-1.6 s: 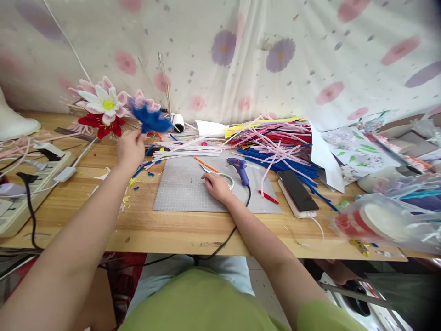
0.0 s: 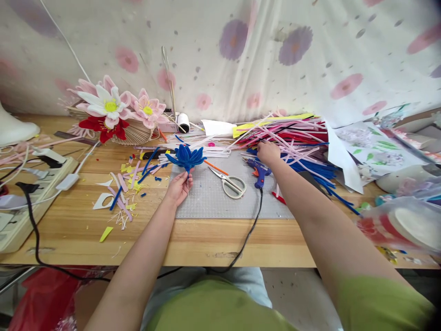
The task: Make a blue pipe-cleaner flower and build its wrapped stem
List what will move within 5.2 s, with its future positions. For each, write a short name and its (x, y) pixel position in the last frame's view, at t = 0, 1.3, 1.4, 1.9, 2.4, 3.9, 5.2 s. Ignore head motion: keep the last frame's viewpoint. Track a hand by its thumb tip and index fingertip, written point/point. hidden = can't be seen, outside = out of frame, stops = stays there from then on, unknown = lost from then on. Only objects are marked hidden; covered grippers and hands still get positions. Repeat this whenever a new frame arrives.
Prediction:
blue pipe-cleaner flower: (186, 159) (183, 163) (184, 164) (182, 168) (175, 167) (183, 167) (185, 167)
long blue pipe cleaner: hidden (255, 167) (244, 176) (234, 193) (191, 222) (186, 232) (185, 233)
purple hot glue gun: (259, 171) (259, 171) (259, 171) (259, 171) (259, 171) (226, 174) (225, 176)
left hand: (189, 173)/(191, 169) (188, 178)/(193, 173) (189, 179)/(192, 175) (196, 180)/(193, 179) (186, 174)/(187, 177) (202, 181)/(196, 181) (203, 183)/(197, 182)
right hand: (261, 151)/(258, 149) (213, 160)/(212, 157) (207, 170)/(205, 169) (194, 182)/(198, 182) (232, 168)/(232, 169) (221, 178)/(223, 187) (219, 181)/(225, 187)

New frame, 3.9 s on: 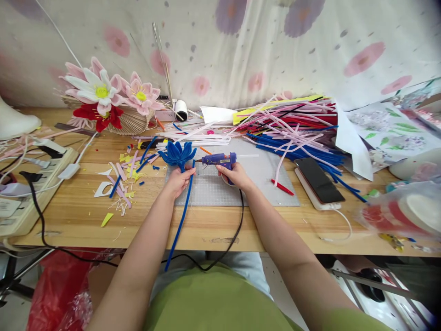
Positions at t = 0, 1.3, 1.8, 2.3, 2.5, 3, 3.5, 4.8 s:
long blue pipe cleaner: (183, 219) (182, 219) (182, 220) (182, 219) (182, 219) (182, 220) (182, 218) (221, 187)
purple hot glue gun: (220, 160) (220, 162) (220, 161) (220, 161) (220, 162) (230, 155) (251, 148) (251, 151)
right hand: (217, 165)/(221, 174) (215, 168)/(222, 175) (216, 167)/(221, 172) (216, 167)/(222, 173) (216, 169)/(221, 173) (225, 160)/(227, 166) (245, 151)/(252, 153) (208, 158)/(209, 157)

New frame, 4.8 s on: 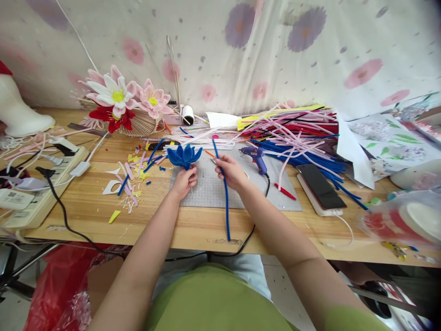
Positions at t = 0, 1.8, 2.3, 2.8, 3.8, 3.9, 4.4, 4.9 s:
blue pipe-cleaner flower: (185, 157) (190, 146) (194, 150) (198, 154) (203, 159) (204, 160) (215, 171) (207, 149)
long blue pipe cleaner: (225, 188) (213, 156) (214, 165) (215, 166) (216, 168) (270, 165) (250, 116) (223, 136)
left hand: (198, 168)/(197, 168) (193, 157)/(194, 159) unknown
right hand: (214, 160)/(215, 159) (213, 159)/(216, 163) (211, 160)/(213, 163) (207, 159)/(208, 162) (206, 158)/(207, 161) (208, 162)/(208, 161) (209, 151)/(207, 149) unknown

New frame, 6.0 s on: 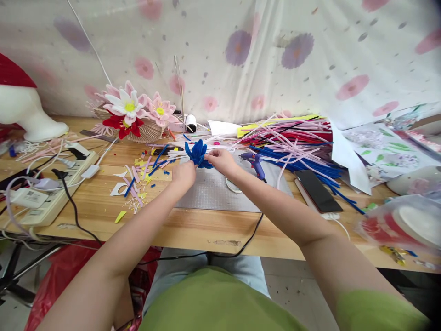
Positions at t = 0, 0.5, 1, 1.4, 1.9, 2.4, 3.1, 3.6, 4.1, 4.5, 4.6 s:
blue pipe-cleaner flower: (198, 154) (217, 178) (209, 156) (189, 151) (189, 154) (194, 153) (193, 151) (196, 153) (199, 154) (205, 150) (204, 150)
long blue pipe cleaner: (207, 162) (233, 134) (225, 156) (218, 174) (221, 175) (211, 179) (217, 177) (217, 179) (219, 188) (214, 187) (215, 184)
left hand: (195, 166)/(191, 168) (206, 180)/(202, 182) (201, 167)/(199, 173) (191, 160)/(192, 166) (190, 161)/(192, 168) (193, 166)/(190, 169) (195, 165)/(198, 165) (197, 167)/(200, 168) (202, 167)/(199, 168) (203, 165)/(200, 167) (206, 166)/(201, 165)
right hand: (204, 157)/(206, 162) (210, 164)/(208, 163) (213, 161)/(215, 159) (202, 163)/(204, 164) (206, 162)/(210, 162) (200, 161)/(202, 162) (207, 159)/(206, 160) (205, 162)/(206, 164) (205, 164)/(205, 166) (202, 158)/(204, 162) (204, 157)/(207, 161)

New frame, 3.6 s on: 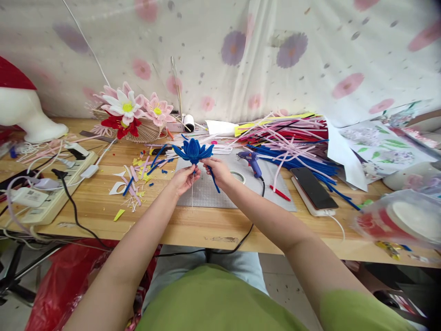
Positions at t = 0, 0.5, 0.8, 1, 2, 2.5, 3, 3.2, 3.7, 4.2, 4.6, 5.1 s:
long blue pipe cleaner: (214, 177) (216, 186) (211, 185) (212, 182) (222, 173) (217, 176) (213, 178) (213, 169) (215, 166) (214, 166) (216, 162) (217, 163)
left hand: (194, 166)/(197, 167) (199, 166)/(196, 167) (200, 164)/(197, 166) (203, 164)/(198, 163) (190, 158)/(191, 162) (198, 158)/(195, 164) (191, 155)/(192, 161) (196, 153)/(195, 155) (200, 155)/(195, 154) (201, 156)/(197, 154) (200, 153)/(199, 155) (196, 161)/(200, 162)

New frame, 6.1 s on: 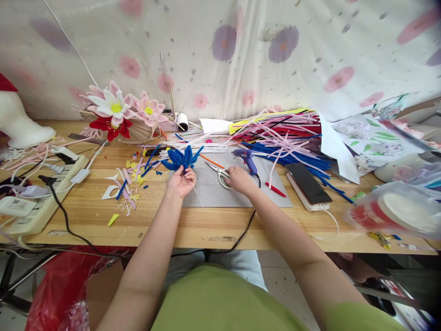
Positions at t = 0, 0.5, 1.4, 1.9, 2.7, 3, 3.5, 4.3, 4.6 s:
blue pipe-cleaner flower: (181, 159) (175, 158) (178, 159) (178, 158) (187, 159) (180, 158) (176, 157) (164, 159) (165, 158)
long blue pipe cleaner: (198, 153) (187, 147) (186, 150) (191, 148) (200, 147) hidden hidden hidden hidden
white-handled scissors: (223, 176) (215, 173) (210, 169) (210, 169) (211, 169) (218, 168) (226, 179) stops
left hand: (184, 166)/(186, 166) (179, 164)/(181, 163) (181, 165)/(181, 168) (182, 165)/(181, 167) (191, 166)/(190, 169) (185, 164)/(185, 165) (180, 165)/(181, 168) (168, 166)/(172, 166) (169, 166)/(172, 169)
right hand: (226, 179)/(228, 174) (211, 180)/(216, 171) (206, 177)/(212, 166) (207, 175)/(213, 167) (206, 175)/(211, 165) (212, 171)/(218, 165) (221, 178)/(225, 171) (181, 170)/(180, 167) (176, 164)/(177, 166)

